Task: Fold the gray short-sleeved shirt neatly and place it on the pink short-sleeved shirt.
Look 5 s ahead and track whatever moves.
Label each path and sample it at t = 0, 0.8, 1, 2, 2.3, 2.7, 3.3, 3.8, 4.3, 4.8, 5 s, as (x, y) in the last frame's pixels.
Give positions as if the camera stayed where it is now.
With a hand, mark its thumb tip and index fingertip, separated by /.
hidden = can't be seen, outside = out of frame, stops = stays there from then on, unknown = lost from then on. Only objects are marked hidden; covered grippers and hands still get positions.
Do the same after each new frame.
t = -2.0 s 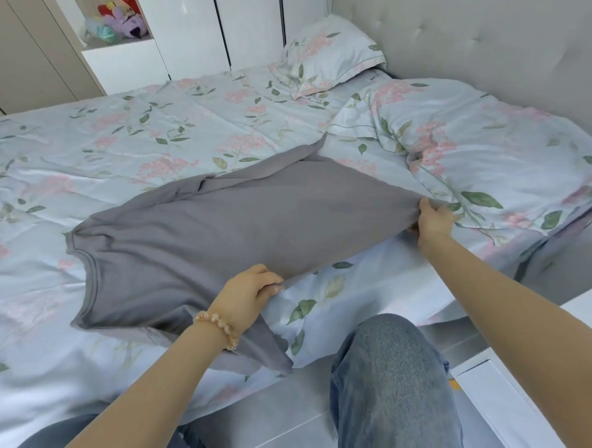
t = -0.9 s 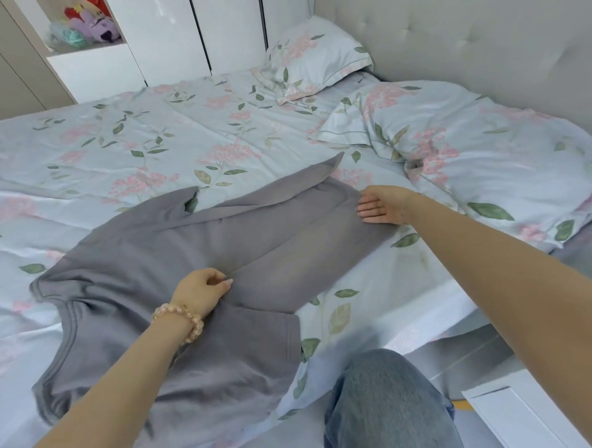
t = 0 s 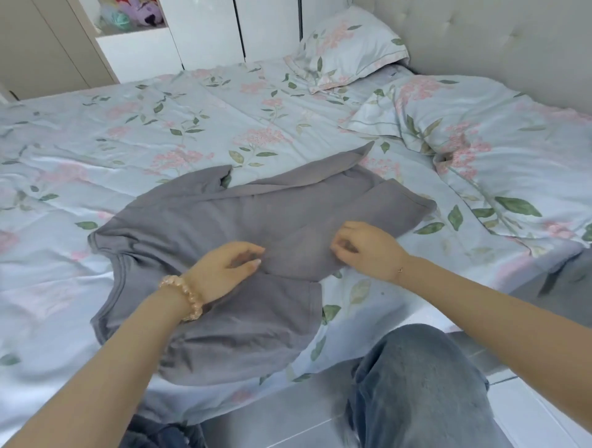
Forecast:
gray short-sleeved shirt: (245, 245) (213, 249) (225, 252) (235, 246) (238, 250) (241, 247) (237, 244) (254, 241) (254, 241) (264, 235) (269, 230)
left hand: (258, 263)/(267, 253) (144, 357)/(137, 319) (129, 326)/(108, 349) (174, 292)/(176, 273) (136, 253)/(139, 260) (145, 239)/(145, 238) (121, 352)/(131, 355) (195, 315)/(183, 282) (228, 210)/(231, 198) (241, 173)/(235, 180) (230, 160)/(227, 167)
right hand: (332, 245)/(337, 249) (223, 207)/(211, 209) (210, 200)/(206, 218) (218, 238)/(231, 230) (242, 239)/(243, 231) (217, 228)/(226, 221) (259, 300)/(245, 300) (216, 310)/(212, 275) (321, 197)/(313, 191) (357, 156)/(358, 153) (346, 140)/(353, 139)

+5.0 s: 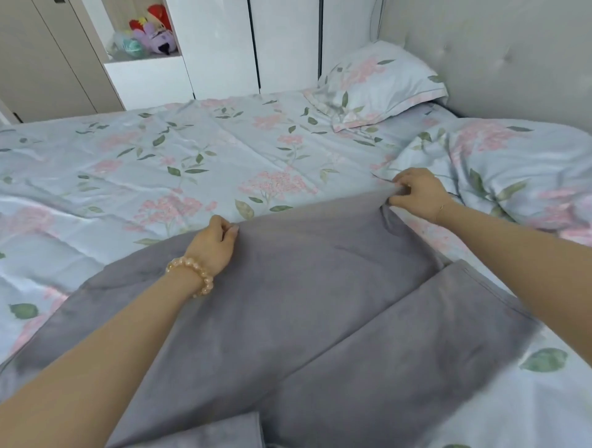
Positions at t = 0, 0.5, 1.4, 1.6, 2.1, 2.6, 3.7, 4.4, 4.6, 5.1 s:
gray short-sleeved shirt: (282, 328) (288, 318) (269, 369) (275, 371) (262, 386) (269, 371) outside outside stops
left hand: (233, 224)/(228, 232) (239, 241)/(238, 243) (276, 369)/(277, 374) (284, 380)/(300, 382) (303, 345)/(302, 314) (160, 281)/(132, 292) (18, 400)/(28, 399) (133, 406)/(107, 357) (136, 412)/(106, 355) (238, 337)/(238, 304)
right hand: (390, 199)/(398, 198) (382, 176)/(393, 172) (488, 265)/(468, 264) (474, 268)/(452, 255) (378, 300)/(374, 269) (220, 308)/(250, 302) (177, 326)/(194, 343) (154, 395)/(159, 345) (172, 389)/(165, 353) (377, 289)/(361, 282)

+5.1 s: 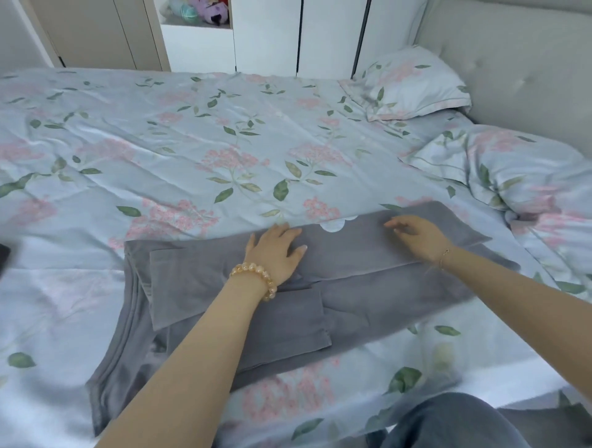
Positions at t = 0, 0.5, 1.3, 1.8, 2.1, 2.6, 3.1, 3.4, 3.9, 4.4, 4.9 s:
gray short-sleeved shirt: (296, 291) (300, 279) (319, 274) (271, 327) (195, 350) (197, 335) (198, 324) (226, 264) (190, 77) hidden hidden
left hand: (303, 244)/(299, 226) (292, 219)/(290, 225) (374, 262)/(370, 238) (172, 294)/(179, 275) (84, 336)/(86, 340) (141, 352)/(129, 365) (128, 331)/(135, 313) (169, 285)/(167, 244) (104, 148)/(129, 162) unknown
right hand: (399, 235)/(387, 230) (403, 204)/(408, 206) (438, 221)/(446, 227) (330, 184)/(334, 175) (162, 271)/(169, 255) (205, 354)/(173, 321) (201, 277)/(198, 296) (240, 241)/(224, 249) (225, 49)/(225, 99) unknown

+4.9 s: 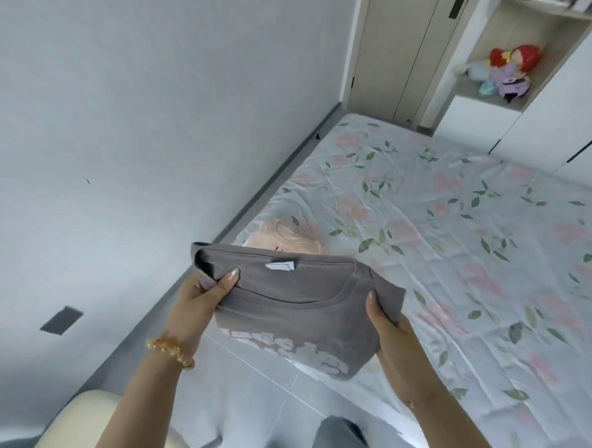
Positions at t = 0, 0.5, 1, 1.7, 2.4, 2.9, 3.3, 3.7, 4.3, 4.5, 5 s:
gray short-sleeved shirt: (301, 309) (248, 257) (271, 262) (272, 270) (270, 264) (265, 263) (259, 250) (229, 186) (261, 119) (280, 98) (318, 69)
stack of folded shirts with pink shirt: (282, 240) (282, 240) (282, 240) (253, 224) (252, 222) (256, 216) (244, 204) (207, 124) (241, 55) (270, 41) (312, 10)
left hand: (236, 275)/(243, 267) (215, 226)/(216, 227) (278, 221)/(274, 223) (257, 256)/(250, 257) (256, 249)/(251, 264) (253, 241)/(249, 256) (248, 234)/(249, 247) (218, 169)/(223, 185) (254, 101)/(258, 118) (277, 79)/(279, 96) (318, 55)/(318, 63)
right hand: (367, 288)/(347, 286) (288, 258)/(279, 260) (315, 246)/(313, 251) (286, 276)/(296, 291) (283, 267)/(278, 278) (282, 265)/(290, 283) (273, 247)/(271, 262) (243, 184)/(243, 193) (278, 119)/(274, 128) (295, 98)/(290, 109) (333, 71)/(324, 78)

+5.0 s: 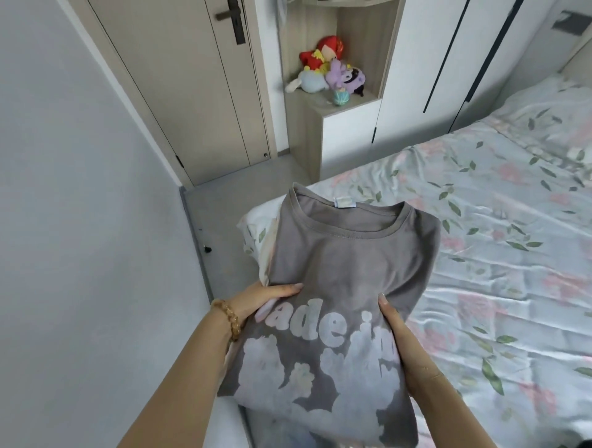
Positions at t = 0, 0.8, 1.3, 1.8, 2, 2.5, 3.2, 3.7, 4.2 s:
gray short-sleeved shirt: (333, 309) (314, 168) (290, 211) (294, 208) stops
stack of folded shirts with pink shirt: (266, 259) (301, 136) (281, 186) (291, 183) (303, 261) stops
left hand: (301, 285)/(303, 289) (300, 158)/(302, 160) (282, 197)/(282, 206) (291, 192)/(288, 193) (286, 186)/(289, 172) (288, 215)/(292, 201) (306, 262)/(303, 236) (370, 344)/(357, 296) outside
right hand: (377, 299)/(350, 309) (326, 166)/(321, 182) (297, 211)/(293, 225) (301, 207)/(301, 222) (306, 206)/(323, 201) (299, 202)/(308, 194) (324, 254)/(332, 236) (395, 360)/(412, 325) outside

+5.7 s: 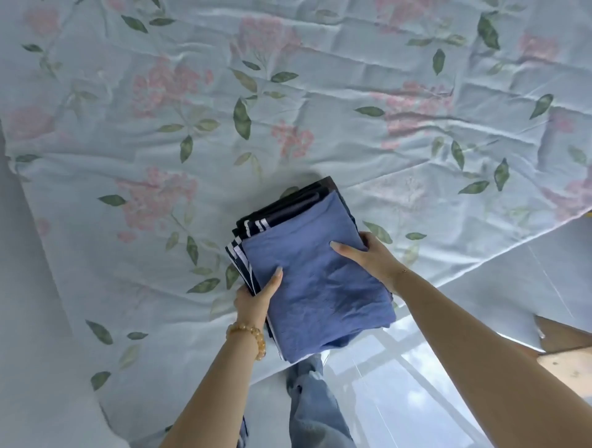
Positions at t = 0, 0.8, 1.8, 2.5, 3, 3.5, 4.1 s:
stack of folded blue and dark clothes: (313, 272) (307, 327) outside outside outside outside (81, 54)
left hand: (284, 268)/(273, 274) (234, 319)/(250, 311) unknown
right hand: (330, 246)/(344, 240) (302, 313)/(311, 288) unknown

